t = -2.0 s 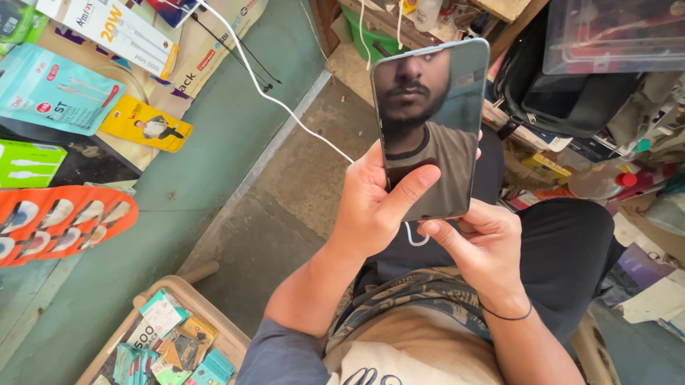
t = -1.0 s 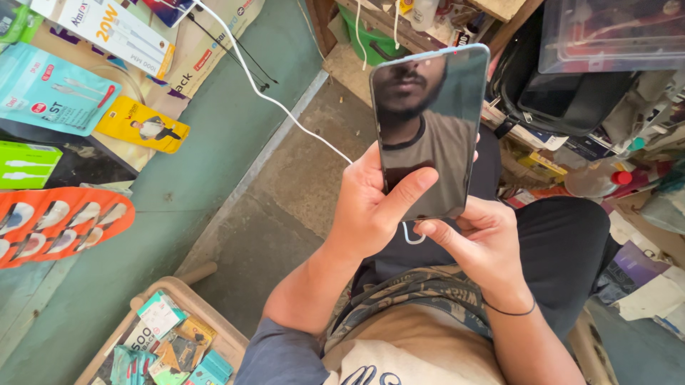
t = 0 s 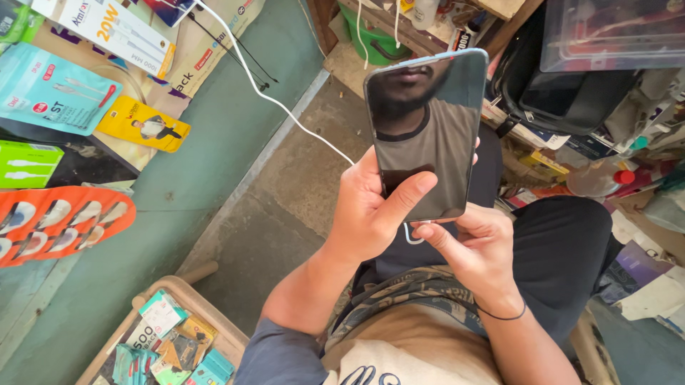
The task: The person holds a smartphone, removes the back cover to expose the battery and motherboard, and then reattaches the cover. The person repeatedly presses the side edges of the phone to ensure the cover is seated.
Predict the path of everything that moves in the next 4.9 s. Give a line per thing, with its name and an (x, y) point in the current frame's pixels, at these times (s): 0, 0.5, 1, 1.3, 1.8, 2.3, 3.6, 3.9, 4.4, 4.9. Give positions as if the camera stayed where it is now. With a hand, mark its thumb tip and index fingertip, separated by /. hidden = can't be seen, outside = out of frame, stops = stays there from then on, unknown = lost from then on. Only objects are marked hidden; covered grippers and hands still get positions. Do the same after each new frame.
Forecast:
smartphone with exposed back: (425, 136) (426, 136) (425, 137) (426, 136) (417, 133) (419, 134) (421, 133) (424, 134) (424, 139) (429, 150)
left hand: (429, 176)/(437, 144) (430, 180)/(437, 146) (432, 179)/(438, 145) (432, 179)/(437, 146) (428, 176)/(435, 143) (429, 178)/(434, 142) (431, 176)/(436, 140) (431, 177)/(437, 138) (428, 179)/(428, 152) (423, 193)/(426, 167)
right hand: (418, 227)/(417, 218) (418, 227)/(417, 220) (418, 227)/(416, 220) (418, 226)/(417, 219) (424, 234)/(419, 211) (423, 227)/(419, 214) (420, 234)/(420, 213) (419, 230)/(419, 212) (443, 224)/(449, 197) (463, 202)/(488, 165)

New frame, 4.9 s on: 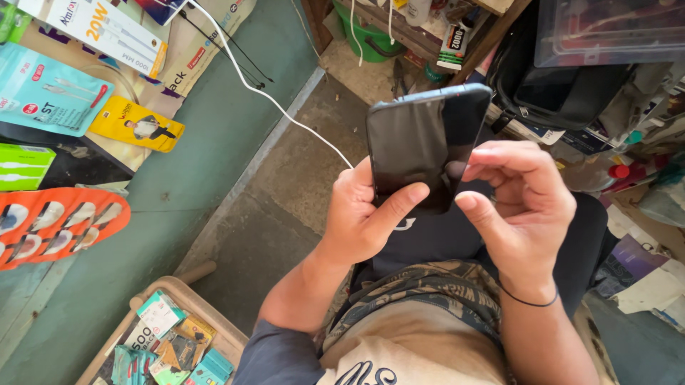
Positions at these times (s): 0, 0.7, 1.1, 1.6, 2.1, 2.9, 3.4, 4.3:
smartphone with exposed back: (424, 148) (443, 179) (450, 182) (453, 214) (454, 240) (459, 251) stops
white charging cable: (285, 113) (285, 113) (285, 113) (303, 106) (329, 77) (320, 95) stops
left hand: (419, 190)/(422, 164) (423, 210)/(427, 171) (424, 212)/(424, 189) (425, 215)/(425, 173) (426, 246)/(418, 221) (432, 269)/(424, 258) (430, 270)/(427, 263) (429, 266)/(425, 264)
right hand: (459, 198)/(483, 162) (463, 192)/(488, 160) (462, 195)/(487, 169) (469, 196)/(488, 187) (489, 253)/(500, 242) (502, 273)/(505, 257) (502, 271)/(503, 257) (501, 274)/(506, 262)

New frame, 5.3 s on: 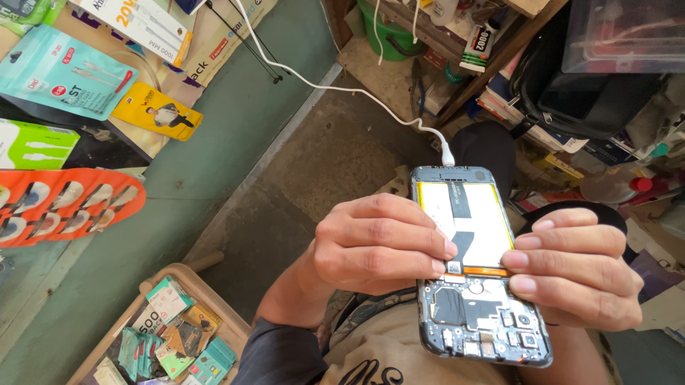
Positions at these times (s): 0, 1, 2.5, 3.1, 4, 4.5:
smartphone with exposed back: (476, 261) (471, 260) (463, 249) (459, 249) (429, 185) (422, 177)
white charging cable: (346, 90) (346, 90) (346, 90) (346, 90) (325, 69) (323, 59)
left hand: (445, 267)/(438, 262) (437, 270)/(437, 277) (427, 266)/(422, 253) (426, 262)/(420, 260) (401, 205)/(399, 200) (398, 202)/(396, 194)
right hand: (521, 283)/(519, 272) (515, 283)/(512, 265) (495, 284)/(497, 281) (493, 284)/(491, 280) (460, 192)/(467, 196) (450, 193)/(459, 195)

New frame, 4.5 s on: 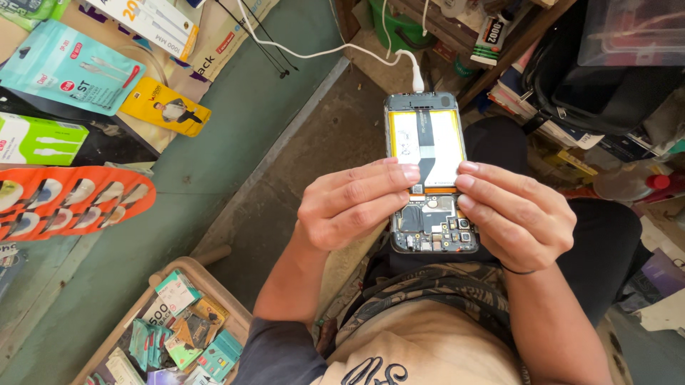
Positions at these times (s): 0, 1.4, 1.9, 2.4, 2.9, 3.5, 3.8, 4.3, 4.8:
smartphone with exposed back: (430, 173) (408, 133) (417, 137) (410, 148) (413, 156) (417, 155) stops
white charging cable: (330, 52) (309, 105) (317, 106) stops
left hand: (406, 199)/(403, 191) (391, 126)/(388, 117) (402, 121)/(395, 120) (410, 166)/(392, 125) (389, 124)/(386, 139) (387, 130)/(391, 136) (387, 127)/(392, 135) (393, 156)/(400, 133) (418, 158)/(414, 135)
right hand: (458, 190)/(468, 192) (418, 143)/(422, 136) (426, 139)/(432, 137) (416, 147)/(423, 149) (420, 157)/(429, 157) (425, 158)/(435, 158) stops

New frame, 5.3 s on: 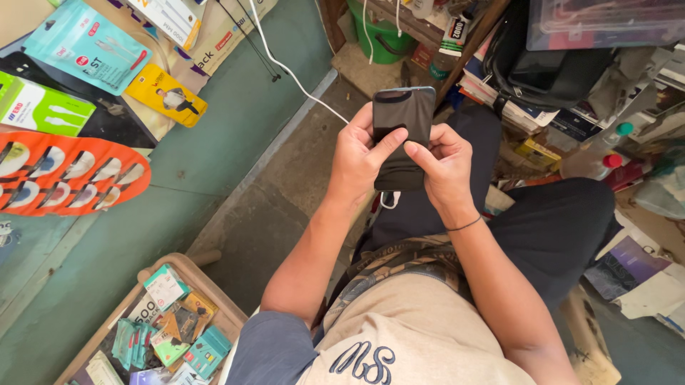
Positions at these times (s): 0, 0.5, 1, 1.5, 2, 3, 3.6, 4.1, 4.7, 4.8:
smartphone with exposed back: (401, 137) (407, 139) (404, 139) (395, 139) (394, 139) (383, 146) (380, 153) stops
left hand: (405, 133)/(401, 108) (409, 140)/(406, 118) (396, 135)/(396, 117) (388, 130)/(386, 116) (386, 129)/(384, 114) (404, 141)/(384, 115) (393, 143)/(382, 114) stops
right hand: (408, 143)/(416, 138) (412, 151)/(420, 144) (411, 150)/(416, 142) (405, 147)/(408, 142) (403, 148)/(409, 143) (390, 156)/(401, 156) (407, 155)/(405, 149) stops

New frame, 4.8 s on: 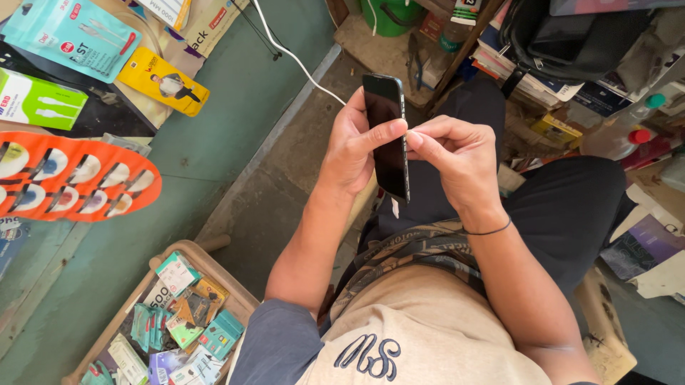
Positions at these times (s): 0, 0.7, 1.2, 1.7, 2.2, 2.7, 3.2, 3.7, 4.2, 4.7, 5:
left hand: (399, 126)/(391, 94) (402, 134)/(398, 103) (405, 136)/(397, 105) (405, 136)/(393, 98) (413, 141)/(387, 102) (411, 145)/(382, 103) (413, 160)/(392, 113) (416, 162)/(396, 106) (414, 158)/(395, 105) (413, 148)/(390, 104) (411, 147)/(394, 102)
right hand: (414, 137)/(411, 132) (417, 142)/(417, 139) (417, 146)/(418, 141) (416, 157)/(418, 144) (414, 162)/(418, 146) (409, 158)/(419, 147) (417, 174)/(423, 162) (416, 176)/(424, 165) (425, 163)/(424, 156) stops

